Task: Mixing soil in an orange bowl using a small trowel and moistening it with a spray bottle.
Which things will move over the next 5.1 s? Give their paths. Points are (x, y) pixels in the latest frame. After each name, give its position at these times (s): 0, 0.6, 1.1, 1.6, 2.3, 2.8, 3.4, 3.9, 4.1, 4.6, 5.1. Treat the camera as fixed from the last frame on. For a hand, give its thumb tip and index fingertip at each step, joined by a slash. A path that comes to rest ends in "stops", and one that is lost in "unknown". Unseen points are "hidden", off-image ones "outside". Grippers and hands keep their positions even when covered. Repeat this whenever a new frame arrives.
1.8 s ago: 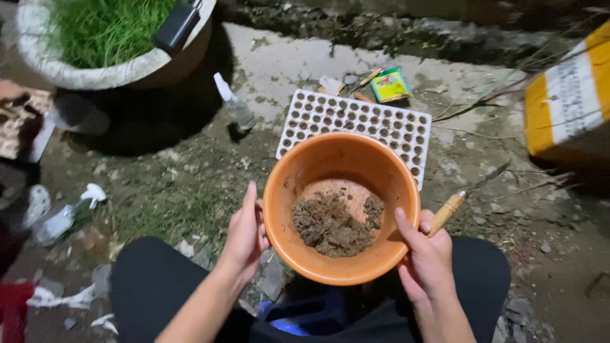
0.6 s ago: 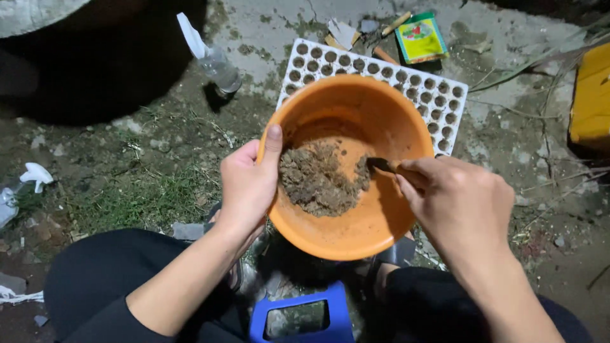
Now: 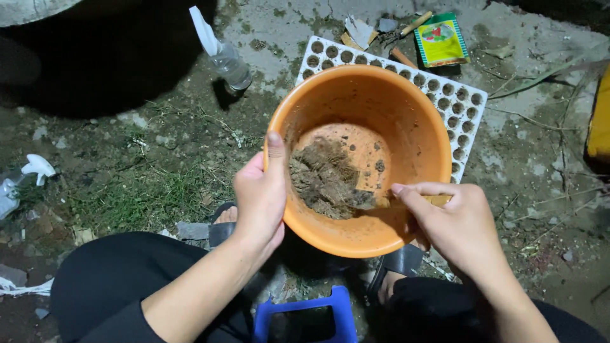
orange plastic bowl of soil: (357, 161) (392, 164) (390, 172) (388, 168) (387, 161) (385, 160) (381, 168) (390, 168) (389, 169) (398, 168) (396, 171)
small wooden-handled trowel: (396, 201) (477, 182) (445, 196) (432, 191) (435, 192) (438, 194) (432, 196) (444, 198) (416, 214) (454, 186) (433, 189)
left hand: (273, 136)/(281, 174) (302, 133)/(298, 177) (311, 138)/(304, 178) (311, 134)/(300, 178) (300, 130)/(303, 169) (302, 130)/(303, 169) (300, 134)/(295, 174) (308, 135)/(299, 176) (305, 135)/(303, 174) (315, 133)/(306, 174) (317, 136)/(306, 176)
right hand: (397, 189)/(391, 198) (518, 139)/(480, 175) (455, 167)/(460, 205) (431, 171)/(445, 204) (446, 164)/(441, 189) (453, 166)/(453, 203) (436, 168)/(428, 188) (459, 165)/(453, 195) (402, 195)/(399, 210) (465, 159)/(455, 190) (445, 170)/(444, 199)

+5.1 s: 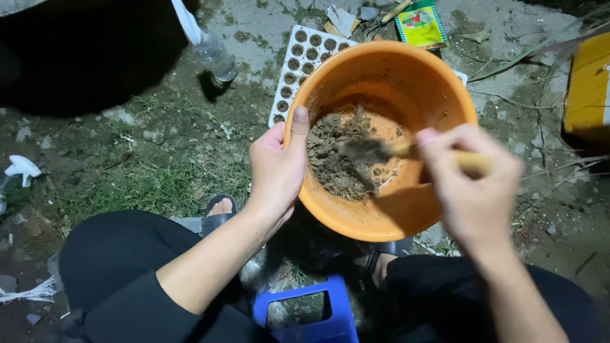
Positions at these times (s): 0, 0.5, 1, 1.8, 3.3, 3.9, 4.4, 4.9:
orange plastic bowl of soil: (380, 141) (377, 145) (373, 156) (378, 157) (358, 84) (386, 105) (405, 105) (415, 110)
small wooden-handled trowel: (415, 153) (425, 134) (383, 181) (413, 153) (410, 99) (442, 113) (471, 104) (483, 112)
clear spray bottle with white nozzle: (212, 50) (212, 50) (212, 50) (212, 50) (215, 52) (277, 199) (311, 237) (323, 246)
left hand: (302, 111)/(294, 151) (302, 110)/(292, 153) (299, 118)/(302, 156) (299, 116)/(297, 154) (212, 27)/(205, 15) (307, 160)/(300, 167) (362, 180)/(355, 150) (386, 193)/(356, 183)
right hand: (425, 134)/(426, 162) (435, 127)/(434, 144) (366, 175)/(372, 193) (418, 148)/(414, 161) (414, 71)/(425, 92) (445, 76)/(469, 104) (464, 77)/(489, 108) (476, 82)/(502, 116)

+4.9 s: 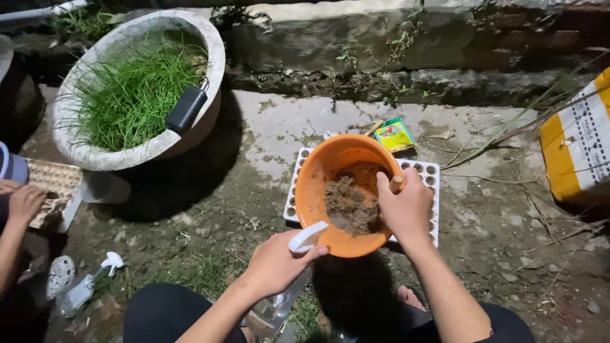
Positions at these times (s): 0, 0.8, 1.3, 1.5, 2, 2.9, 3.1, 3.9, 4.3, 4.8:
orange plastic bowl of soil: (349, 195) (337, 219) (328, 225) (325, 225) (323, 227) (449, 174) (440, 183) (358, 238) (340, 261) (332, 255)
small wooden-handled trowel: (392, 192) (381, 209) (374, 213) (372, 215) (372, 215) (474, 205) (466, 199) (403, 249) (399, 277) (355, 291)
clear spray bottle with white nozzle: (284, 285) (263, 271) (251, 272) (251, 275) (257, 286) (251, 169) (256, 169) stops
left hand: (326, 248)/(315, 246) (319, 231)/(293, 241) (303, 237)/(278, 247) (306, 242)/(280, 252) (315, 264)/(288, 264) (248, 154)/(243, 154) (252, 162)/(240, 159) (281, 231)/(296, 244) (273, 239)/(277, 267) (282, 238)/(276, 269)
right hand: (382, 175)/(403, 194) (365, 195)/(383, 206) (355, 199)/(375, 210) (354, 201)/(375, 213) (355, 201)/(374, 214) (487, 157)/(492, 180) (480, 163)/(474, 193) (403, 224)/(414, 240) (408, 259)/(417, 266) (363, 280)/(365, 304)

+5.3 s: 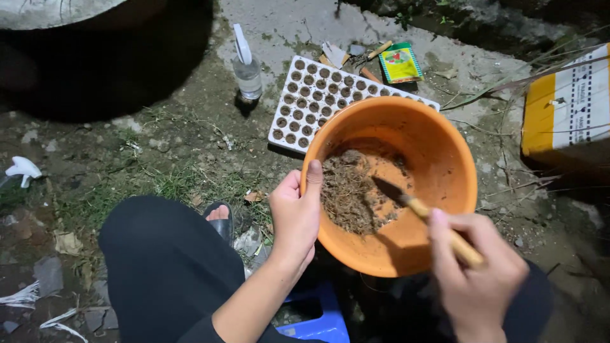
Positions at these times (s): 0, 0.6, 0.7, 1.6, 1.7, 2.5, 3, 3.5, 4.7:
orange plastic bowl of soil: (389, 187) (387, 179) (388, 178) (392, 185) (391, 191) (401, 200) (388, 188) (383, 188) (409, 204)
small wooden-handled trowel: (423, 212) (417, 239) (438, 228) (404, 213) (421, 210) (436, 208) (397, 246) (381, 239) (404, 200)
left hand: (315, 163)/(308, 199) (314, 156)/(309, 192) (313, 157)/(307, 193) (309, 158)/(307, 191) (314, 161)/(307, 196) (329, 167)/(318, 201) (313, 160)/(307, 195) (311, 158)/(307, 193) (331, 168)/(321, 201)
right hand: (439, 215)/(440, 226) (423, 238)/(428, 250) (449, 226)/(455, 240) (417, 223)/(416, 222) (434, 217)/(441, 221) (450, 212)/(450, 217) (400, 248)/(403, 253) (378, 244)/(399, 260) (405, 216)/(403, 209)

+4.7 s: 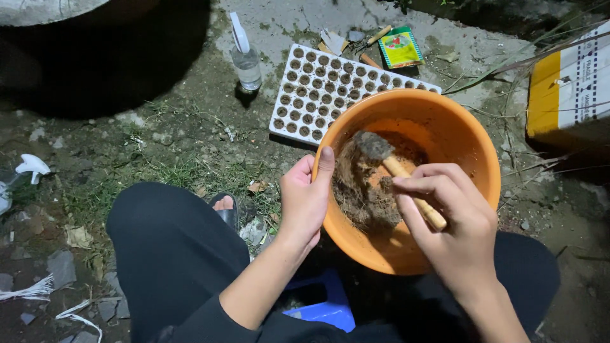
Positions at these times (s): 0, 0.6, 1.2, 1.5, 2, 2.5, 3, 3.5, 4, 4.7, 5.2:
orange plastic bowl of soil: (406, 181) (390, 164) (408, 181) (406, 180) (397, 179) (395, 178) (398, 178) (390, 170) (396, 167) stops
small wooden-handled trowel: (399, 175) (427, 219) (427, 178) (431, 177) (382, 183) (393, 213) (437, 207) (422, 231) (417, 218) (462, 208) (460, 197)
left hand: (327, 149)/(319, 182) (309, 138)/(304, 175) (324, 150)/(317, 183) (323, 149)/(319, 182) (320, 149)/(313, 182) (315, 146)/(312, 179) (321, 148)/(314, 180) (313, 143)/(313, 175) (312, 143)/(308, 176) (317, 145)/(313, 177) (317, 148)/(312, 181)
right hand: (401, 191)/(399, 184) (425, 226)/(426, 223) (443, 162)/(437, 186) (449, 161)/(446, 189) (388, 179)/(396, 200) (394, 229)/(408, 234) (444, 239)/(459, 238) (426, 249)/(432, 246) (420, 242)/(420, 233) (478, 207)/(480, 217) (478, 199)/(483, 207)

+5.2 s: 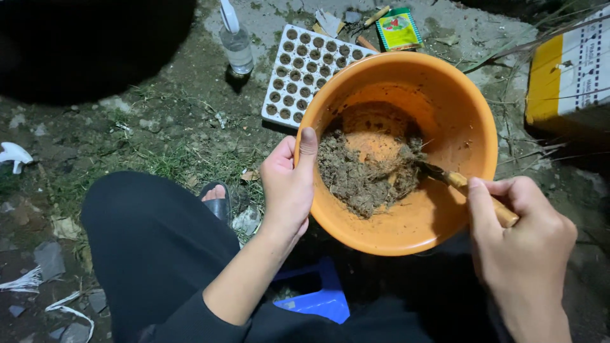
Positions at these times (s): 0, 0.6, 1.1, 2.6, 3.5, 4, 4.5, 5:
orange plastic bowl of soil: (396, 153) (396, 165) (394, 169) (399, 172) (397, 176) (405, 194) (396, 175) (403, 179)
small wooden-handled trowel: (459, 183) (446, 218) (407, 220) (436, 191) (401, 229) (417, 170) (406, 222) (414, 218)
left hand: (308, 131)/(304, 167) (306, 139)/(302, 173) (320, 152)/(311, 188) (320, 149)/(313, 184) (321, 148)/(313, 185) (337, 156)/(323, 190) (324, 145)/(312, 182) (315, 150)/(317, 179)
right hand: (478, 185)/(483, 194) (459, 206)/(469, 233) (416, 209)/(419, 231) (474, 228)/(445, 192) (447, 260)/(414, 235) (449, 205)/(426, 175) (454, 268)/(408, 222) (432, 236)/(420, 213)

